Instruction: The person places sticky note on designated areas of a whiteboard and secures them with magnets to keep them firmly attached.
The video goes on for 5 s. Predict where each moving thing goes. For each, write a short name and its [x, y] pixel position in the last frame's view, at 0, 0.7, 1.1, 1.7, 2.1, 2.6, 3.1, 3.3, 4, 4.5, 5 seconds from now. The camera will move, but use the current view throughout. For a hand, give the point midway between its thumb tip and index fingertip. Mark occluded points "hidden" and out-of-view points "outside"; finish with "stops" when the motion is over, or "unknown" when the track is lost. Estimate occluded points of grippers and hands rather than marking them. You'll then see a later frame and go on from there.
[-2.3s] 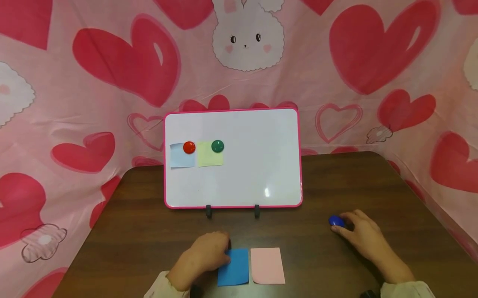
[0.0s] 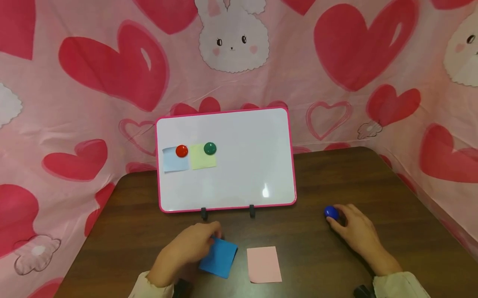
dark blue sticky note: [219, 257] [217, 226] [222, 199] [229, 171] [230, 166] [230, 158] [229, 156] [229, 156] [228, 153] [235, 154] [235, 155]
left hand: [215, 243] [216, 210] [215, 182] [217, 162] [219, 157] [221, 152] [221, 151] [220, 150] [221, 147] [225, 148] [225, 150]

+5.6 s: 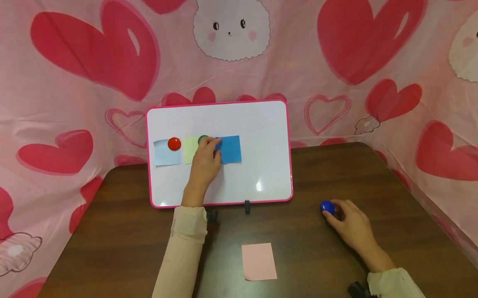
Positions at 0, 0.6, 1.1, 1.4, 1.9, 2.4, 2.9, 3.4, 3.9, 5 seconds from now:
blue round magnet: [327, 207] [327, 207] [327, 207] [327, 207] [327, 207] [327, 208] [327, 208] [327, 206] [307, 186] [260, 152]
left hand: [219, 144] [219, 144] [218, 145] [219, 145] [221, 154] [227, 156] [229, 156] [235, 155] stops
right hand: [329, 210] [329, 210] [329, 210] [329, 210] [329, 210] [329, 211] [329, 211] [328, 208] [308, 189] [259, 153]

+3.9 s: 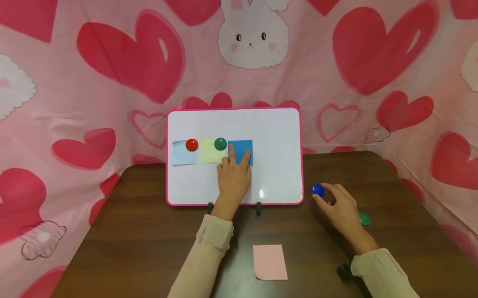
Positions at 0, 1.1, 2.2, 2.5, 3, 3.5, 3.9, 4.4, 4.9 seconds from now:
blue round magnet: [318, 190] [273, 155] [248, 144] stops
left hand: [250, 159] [250, 160] [248, 166] [248, 167] [248, 167] [250, 178] [259, 238] [264, 251] [264, 248]
right hand: [320, 193] [273, 156] [248, 144] [247, 145] [258, 147] [310, 173] [362, 200] [366, 214] [369, 219]

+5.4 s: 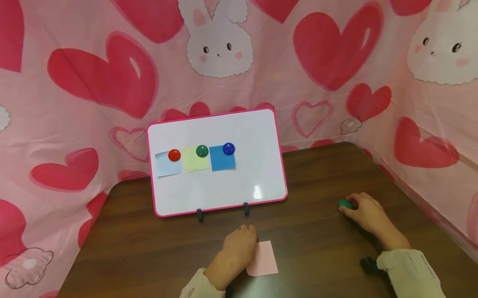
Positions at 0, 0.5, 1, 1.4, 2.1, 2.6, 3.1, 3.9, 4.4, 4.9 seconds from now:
pink sticky note: [262, 258] [262, 258] [264, 258] [265, 254] [274, 249] [259, 171] [252, 156] stops
green round magnet: [346, 204] [345, 205] [346, 205] [346, 205] [346, 203] [347, 203] [346, 203] [342, 203] [341, 203] [336, 200]
left hand: [251, 244] [260, 251] [259, 262] [259, 262] [262, 239] [247, 174] [244, 160] stops
right hand: [346, 206] [346, 206] [346, 206] [346, 207] [347, 206] [346, 205] [345, 205] [342, 204] [341, 204] [336, 202]

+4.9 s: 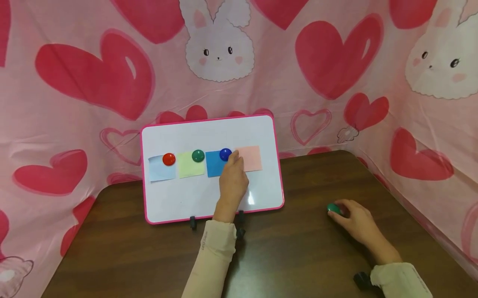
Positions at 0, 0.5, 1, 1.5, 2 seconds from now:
green round magnet: [334, 209] [317, 203] [293, 179] [277, 164] [259, 150]
right hand: [334, 211] [315, 204] [292, 181] [276, 165] [259, 152]

